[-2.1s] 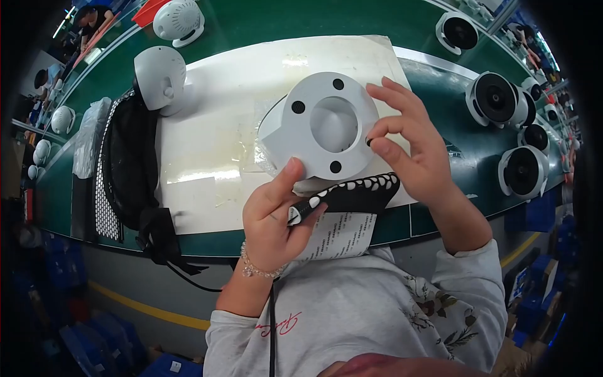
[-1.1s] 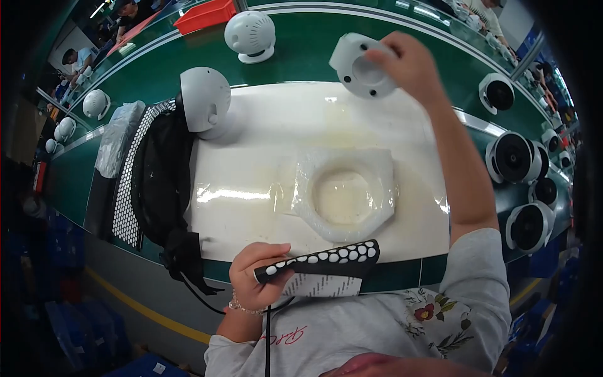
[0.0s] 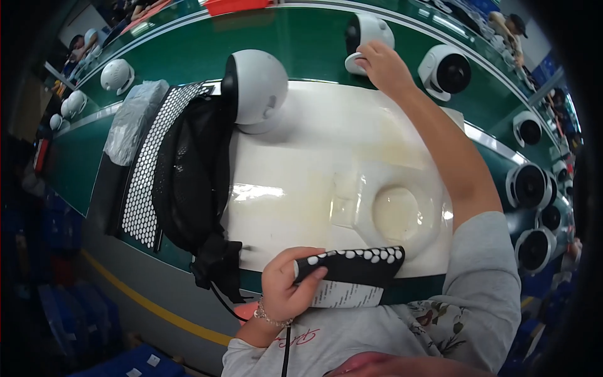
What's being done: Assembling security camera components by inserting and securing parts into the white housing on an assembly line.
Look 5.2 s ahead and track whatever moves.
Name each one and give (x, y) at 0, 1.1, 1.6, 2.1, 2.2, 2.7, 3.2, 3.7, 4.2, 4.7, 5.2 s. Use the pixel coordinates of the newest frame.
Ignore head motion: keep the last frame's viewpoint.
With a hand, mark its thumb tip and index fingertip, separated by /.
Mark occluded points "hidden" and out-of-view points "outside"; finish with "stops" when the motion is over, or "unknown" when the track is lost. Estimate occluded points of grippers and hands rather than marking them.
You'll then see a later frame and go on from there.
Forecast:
black sheet of adhesive pads: (351, 266) (401, 271) (395, 272) (399, 273) (406, 277) (414, 273) (412, 260) (409, 260) (404, 263) (403, 263) (394, 268)
white round camera housing: (369, 40) (444, 217) (444, 217) (444, 217) (444, 217) (444, 217) (432, 211) (423, 210) (421, 211) (423, 210) (424, 207)
left hand: (324, 269)/(322, 257) (366, 284)/(355, 272) (358, 279)/(346, 274) (359, 273)/(350, 270) (363, 274)/(353, 273) (384, 278)/(390, 273) (384, 263)/(390, 255) (380, 266)/(388, 255) (383, 266)/(389, 256) (386, 262)/(388, 257) (383, 257)/(382, 256)
right hand: (360, 60)/(361, 50) (445, 263)/(453, 226) (451, 256)/(465, 257) (439, 269)/(466, 285) (441, 278)/(475, 296) (471, 194)/(516, 157) (461, 182)/(484, 123) (443, 190)/(457, 130) (442, 228)/(449, 204) (434, 245)/(432, 236) (412, 262)/(413, 258)

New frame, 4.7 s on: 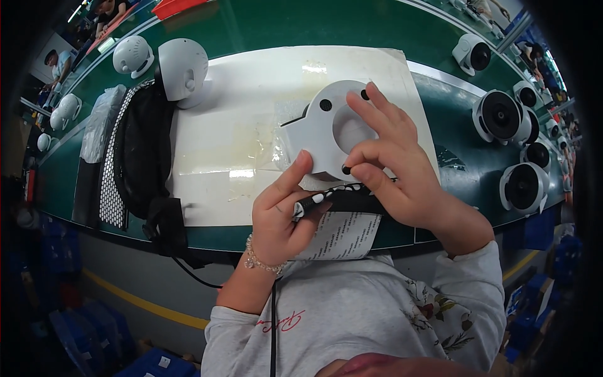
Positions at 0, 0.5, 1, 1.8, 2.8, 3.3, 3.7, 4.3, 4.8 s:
black sheet of adhesive pads: (339, 202) (323, 206) (350, 199) (348, 216) (344, 229) (350, 232) (315, 223) (316, 192) (318, 198)
white round camera housing: (334, 132) (336, 129) (338, 130) (344, 128) (410, 16) stops
white round camera housing: (497, 116) (497, 116) (497, 116) (497, 116) (495, 115) (418, 102) (336, 129) stops
left hand: (320, 203)/(315, 194) (314, 197)/(309, 195) (315, 199)/(303, 202) (316, 223)/(313, 209) (308, 235)/(312, 221) (323, 230)/(319, 221) (278, 223)/(270, 210) (289, 210)/(273, 207) (291, 211)/(276, 215)
right hand: (359, 170)/(356, 160) (343, 196)/(336, 188) (387, 148)/(388, 140) (351, 107)/(347, 84) (467, 136)/(480, 128) (454, 92)/(451, 61) (380, 137)/(377, 93) (387, 180)/(382, 147) (368, 204)/(373, 194)

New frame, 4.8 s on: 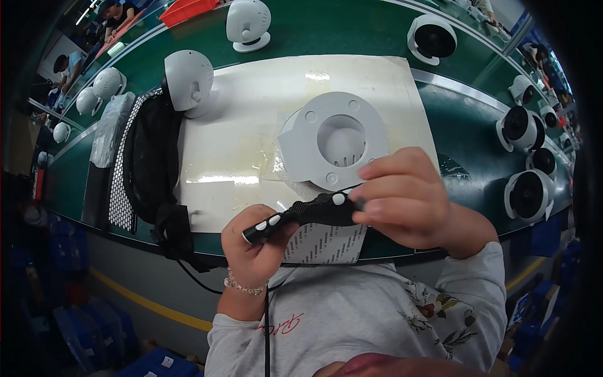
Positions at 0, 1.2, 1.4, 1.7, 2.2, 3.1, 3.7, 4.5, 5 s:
black sheet of adhesive pads: (316, 210) (344, 212) (342, 216) (349, 214) (343, 217) (330, 216) (344, 209) (353, 232) (354, 230)
white round camera housing: (333, 143) (330, 146) (322, 144) (323, 147) (318, 149) (327, 148) (335, 148) (273, 5) (294, 2)
left hand: (291, 222)/(277, 225) (311, 223)/(313, 211) (311, 226)/(317, 212) (313, 226)/(322, 212) (312, 227)/(321, 214) (318, 218)/(319, 208) (318, 216)/(319, 207) (322, 236)/(325, 226) (321, 235)/(324, 222)
right hand: (364, 217)/(367, 209) (372, 112)/(351, 51) (374, 140)/(333, 107) (337, 119)/(315, 70) (342, 150)/(320, 102) (357, 217)/(357, 207) (387, 192)/(384, 171) (319, 38)/(321, 31) (315, 50)/(318, 50)

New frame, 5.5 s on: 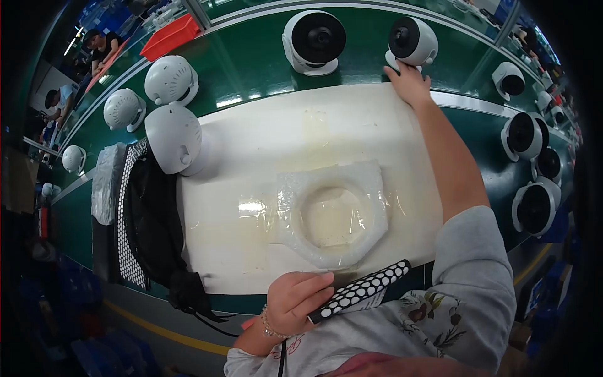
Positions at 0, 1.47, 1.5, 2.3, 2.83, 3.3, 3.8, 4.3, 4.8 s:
black sheet of adhesive pads: (361, 291) (340, 302) (340, 302) (342, 309) (340, 311) (347, 312) (347, 311) (352, 309) (359, 308)
white round camera housing: (412, 42) (342, 212) stops
left hand: (327, 298)/(332, 287) (319, 308)/(320, 299) (318, 307)/(319, 298) (330, 309)/(329, 300) (322, 313)/(326, 296) (335, 320)/(333, 306) (334, 314)/(331, 302) (339, 309)/(333, 299) (341, 305)/(335, 293)
right hand: (386, 70)/(398, 60) (368, 294)/(364, 300) (369, 294)/(365, 303) (352, 308)/(351, 309) (351, 313)/(343, 303) (353, 321)/(342, 289) (357, 314)/(340, 300) (369, 294)/(357, 274) (376, 299)/(377, 282)

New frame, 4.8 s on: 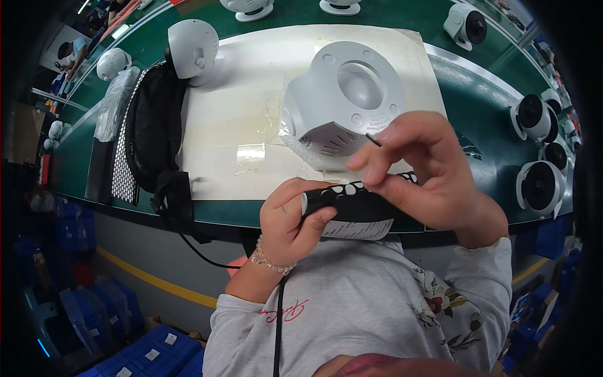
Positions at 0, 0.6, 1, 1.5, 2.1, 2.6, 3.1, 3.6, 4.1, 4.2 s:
black sheet of adhesive pads: (356, 203) (367, 195) (369, 189) (368, 198) (368, 199) (369, 201) (370, 200) (369, 196) (359, 189) (358, 189)
white round camera housing: (343, 100) (343, 100) (345, 111) (344, 120) (343, 119) (343, 119) (342, 118) (339, 116) (339, 108) (339, 109)
left hand: (335, 211)/(330, 195) (340, 197)/(329, 184) (339, 195)/(312, 189) (337, 206)/(310, 200) (338, 205)/(313, 197) (339, 206)/(311, 198) (340, 204)/(317, 192) (343, 198)/(321, 188) (342, 189)/(327, 176) (341, 189)/(328, 175)
right hand: (376, 187)/(378, 130) (388, 128)/(395, 56) (384, 65)/outside (399, 97)/(410, 20) (393, 90)/(394, 42) (391, 84)/(383, 44) (360, 88)/(346, 72) (361, 115)/(343, 55) (368, 147)/(368, 145) (371, 150)/(372, 146)

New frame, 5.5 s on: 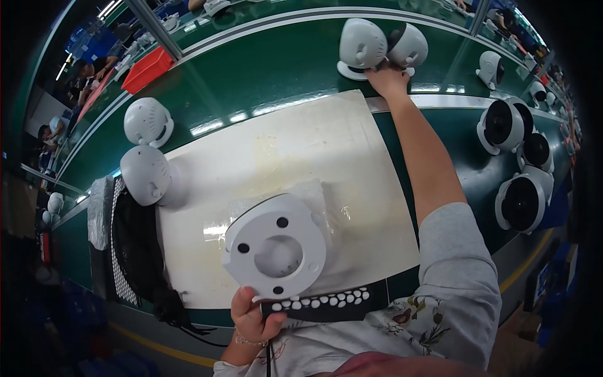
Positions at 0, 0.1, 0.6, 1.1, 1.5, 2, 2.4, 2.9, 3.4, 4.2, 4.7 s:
black sheet of adhesive pads: (318, 306) (319, 304) (313, 304) (293, 331) (293, 321) (312, 300) (317, 297) (319, 296) (305, 313) (288, 311) (285, 303)
white round camera housing: (275, 248) (278, 247) (276, 245) (274, 254) (274, 254) (273, 251) (274, 246) (274, 246) (274, 249) (326, 56) (326, 56)
white round camera housing: (407, 45) (417, 49) (465, 97) stops
white round camera housing: (362, 47) (377, 48) (430, 111) (429, 119) stops
white round camera housing: (148, 123) (148, 123) (148, 123) (148, 123) (148, 123) (148, 123) (148, 123) (148, 123) (148, 123) (148, 123) (273, 100)
left hand: (286, 314)/(269, 298) (287, 310)/(273, 296) (278, 309)/(278, 295) (286, 330)/(285, 322) (290, 322)/(285, 314) (294, 303)/(285, 296) (298, 296)/(280, 301) (297, 298)/(283, 296) (284, 315)/(278, 308) (270, 319)/(262, 308) (267, 307)/(257, 301)
right hand: (366, 67)/(381, 57) (380, 71)/(394, 63) (446, 140)/(443, 134) (313, 328)/(305, 324) (318, 323)/(310, 325) (332, 262)/(326, 247) (351, 267)/(328, 253) (350, 245)/(323, 252) (291, 222)/(283, 193) (287, 108)/(285, 101) (292, 90)/(293, 73)

